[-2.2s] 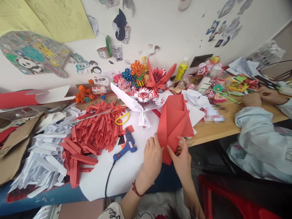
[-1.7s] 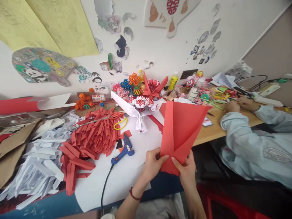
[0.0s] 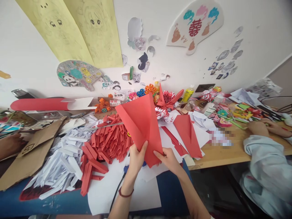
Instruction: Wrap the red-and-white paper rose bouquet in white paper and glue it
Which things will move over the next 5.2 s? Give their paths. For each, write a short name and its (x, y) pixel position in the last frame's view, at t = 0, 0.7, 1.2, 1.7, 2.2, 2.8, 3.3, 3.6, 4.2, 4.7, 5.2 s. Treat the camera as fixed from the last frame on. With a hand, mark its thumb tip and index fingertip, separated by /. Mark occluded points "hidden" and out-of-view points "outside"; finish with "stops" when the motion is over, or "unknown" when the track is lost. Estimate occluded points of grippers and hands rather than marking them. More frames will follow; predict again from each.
folded red paper sheet: (141, 125) (119, 125) (104, 122) (134, 101) (143, 106) (135, 119) (141, 130) (133, 122) (140, 121) (131, 123) (139, 126)
folded red paper sheet: (187, 134) (187, 133) (192, 133) (181, 123) (176, 121) (179, 124) (187, 131) (191, 130) (191, 142) (192, 137) (189, 144)
red-and-white paper rose bouquet with white wrap: (162, 114) (162, 114) (162, 114) (162, 114) (162, 114) (162, 113) (171, 115) (171, 119) (168, 124) stops
left hand: (148, 141)/(147, 148) (137, 143)/(134, 142) (125, 140)/(121, 146) (137, 130)/(132, 120) (151, 127)/(144, 120) (157, 130)/(153, 126) (165, 133)/(161, 128) (153, 130)/(150, 125) (141, 135)/(135, 127) (137, 140)/(126, 129) (143, 145)/(132, 132)
right hand: (154, 150)/(157, 157) (193, 138)/(199, 136) (196, 138)/(197, 138) (174, 131)/(178, 126) (162, 130)/(165, 124) (156, 131)/(157, 125) (163, 133)/(165, 126) (166, 136)/(169, 129) (189, 144)/(188, 142) (191, 144)/(189, 142) (183, 147)/(179, 141)

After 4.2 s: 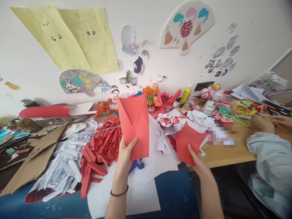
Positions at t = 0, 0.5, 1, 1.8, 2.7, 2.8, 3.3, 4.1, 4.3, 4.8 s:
folded red paper sheet: (135, 123) (126, 125) (134, 128) (141, 125) (141, 123) (141, 122) (140, 120) (120, 117) (125, 116) (128, 116)
left hand: (136, 137)/(130, 129) (131, 142)/(121, 132) (137, 147)/(126, 134) (137, 150)/(136, 152) (138, 149)/(140, 147) (137, 148)/(138, 147) (136, 149)/(137, 146) (128, 143)/(130, 144) stops
right hand: (187, 145)/(186, 143) (188, 144)/(187, 142) (178, 148)/(174, 141) (145, 147)/(147, 152) (143, 146)/(144, 151) (143, 145)/(146, 150) (140, 145)/(141, 147) (135, 139)/(135, 142) (135, 139)/(136, 143) (134, 141)/(135, 143)

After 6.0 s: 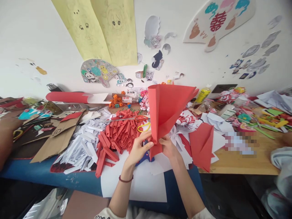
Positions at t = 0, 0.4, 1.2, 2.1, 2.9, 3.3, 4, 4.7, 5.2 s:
folded red paper sheet: (165, 113) (153, 111) (158, 112) (151, 112) (170, 115) (166, 114) (152, 113) (141, 112) (139, 108)
left hand: (154, 142)/(157, 134) (152, 137)/(152, 134) (152, 139)/(153, 139) (155, 140)/(154, 140) (157, 141)/(156, 141) (159, 142)/(158, 133) (157, 138)/(158, 131) (153, 137)/(155, 132) (151, 131)/(153, 126)
right hand: (157, 138)/(152, 137) (159, 131)/(155, 132) (158, 137)/(159, 140) (159, 137)/(157, 141) (159, 141)/(156, 141) (157, 140)/(155, 141) (161, 145)/(161, 150) (162, 146)/(161, 149) (162, 141)/(160, 145)

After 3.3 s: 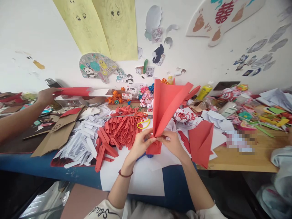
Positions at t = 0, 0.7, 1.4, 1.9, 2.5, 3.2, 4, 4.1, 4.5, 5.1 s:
folded red paper sheet: (165, 111) (151, 109) (141, 108) (138, 104) (108, 55) (112, 59) (130, 65) (130, 63) (134, 60) (129, 61)
left hand: (158, 138)/(157, 129) (156, 135)/(157, 127) (152, 134)/(154, 129) (150, 127)/(152, 123) (135, 85)/(136, 79) (135, 84)/(136, 83) (141, 89)/(144, 87) (141, 89)/(143, 87) stops
right hand: (156, 137)/(154, 137) (159, 142)/(159, 146) (161, 143)/(159, 145) (161, 137)/(159, 142) (148, 96)/(148, 99) (146, 89)/(145, 91) (145, 92)/(152, 99) (145, 91)/(152, 99) (144, 93)/(153, 101) (147, 92)/(150, 101)

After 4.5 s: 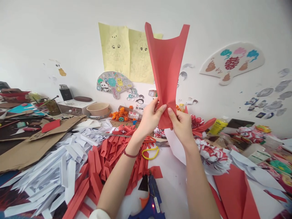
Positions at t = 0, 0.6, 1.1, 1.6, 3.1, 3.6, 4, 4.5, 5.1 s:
folded red paper sheet: (166, 72) (161, 71) (156, 72) (168, 75) (196, 84) (222, 91) (244, 96) (259, 86) (262, 75)
left hand: (169, 104)/(170, 100) (168, 102)/(168, 100) (163, 99)/(166, 97) (169, 106)/(169, 108) (179, 118)/(170, 126) (178, 112)/(174, 116) (184, 115)/(182, 109) (189, 119)/(182, 106) (177, 113)/(175, 110)
right hand: (169, 109)/(176, 122) (172, 109)/(172, 122) (172, 107)/(168, 112) (171, 109)/(171, 114) (173, 115)/(170, 109) (175, 116)/(177, 114) (178, 112)/(181, 112) (179, 111)/(182, 109) (180, 113)/(177, 109)

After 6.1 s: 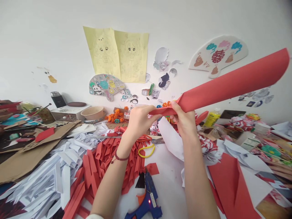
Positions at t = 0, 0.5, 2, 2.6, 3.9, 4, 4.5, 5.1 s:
folded red paper sheet: (224, 87) (226, 84) (226, 78) (225, 85) (223, 90) (225, 89) (225, 96) (239, 99)
left hand: (161, 114)/(157, 114) (163, 113)/(156, 115) (161, 114)/(157, 116) (159, 114)/(157, 117) (164, 120)/(163, 119) (166, 121)/(163, 118) (174, 120)/(167, 125) (174, 117)/(161, 125)
right hand: (172, 101)/(173, 107) (173, 100)/(176, 110) (171, 104)/(173, 106) (171, 104)/(173, 104) (184, 99)/(180, 101) (187, 100)/(180, 103) (186, 113)/(181, 109) (190, 118)/(182, 114)

